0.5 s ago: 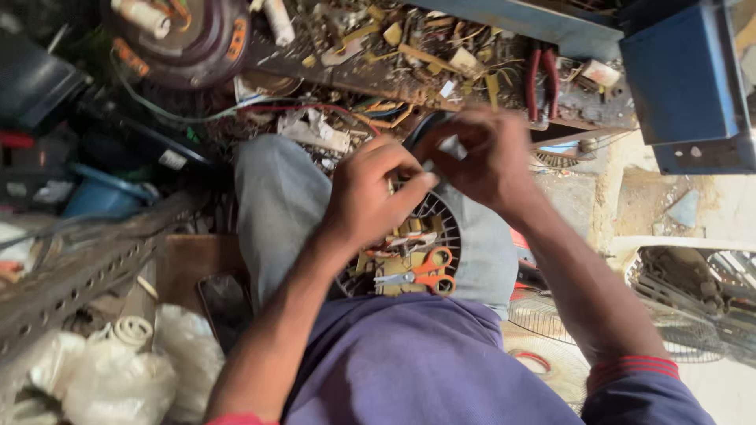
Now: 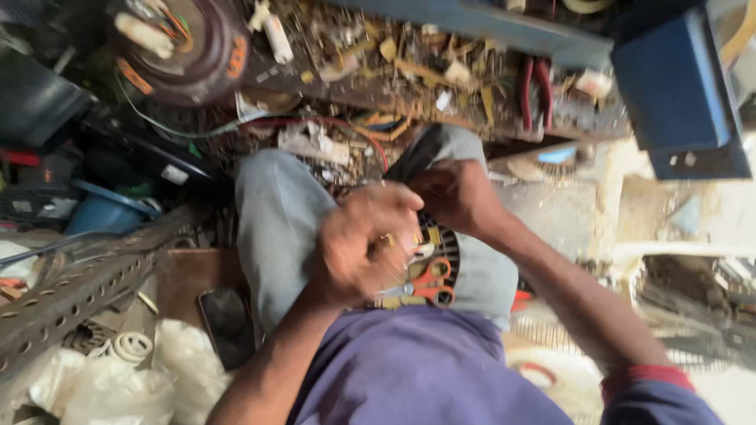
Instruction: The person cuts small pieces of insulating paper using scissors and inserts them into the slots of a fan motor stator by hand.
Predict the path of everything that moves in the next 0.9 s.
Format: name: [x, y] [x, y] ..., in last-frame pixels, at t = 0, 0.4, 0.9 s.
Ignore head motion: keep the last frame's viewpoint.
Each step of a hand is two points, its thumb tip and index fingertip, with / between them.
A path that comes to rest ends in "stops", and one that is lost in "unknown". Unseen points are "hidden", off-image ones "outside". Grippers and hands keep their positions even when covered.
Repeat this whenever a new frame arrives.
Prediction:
left hand: [412, 240]/[417, 232] [416, 258]/[419, 248] [394, 216]/[397, 210]
right hand: [418, 191]/[417, 181] [452, 241]/[454, 235] [455, 272]/[445, 267]

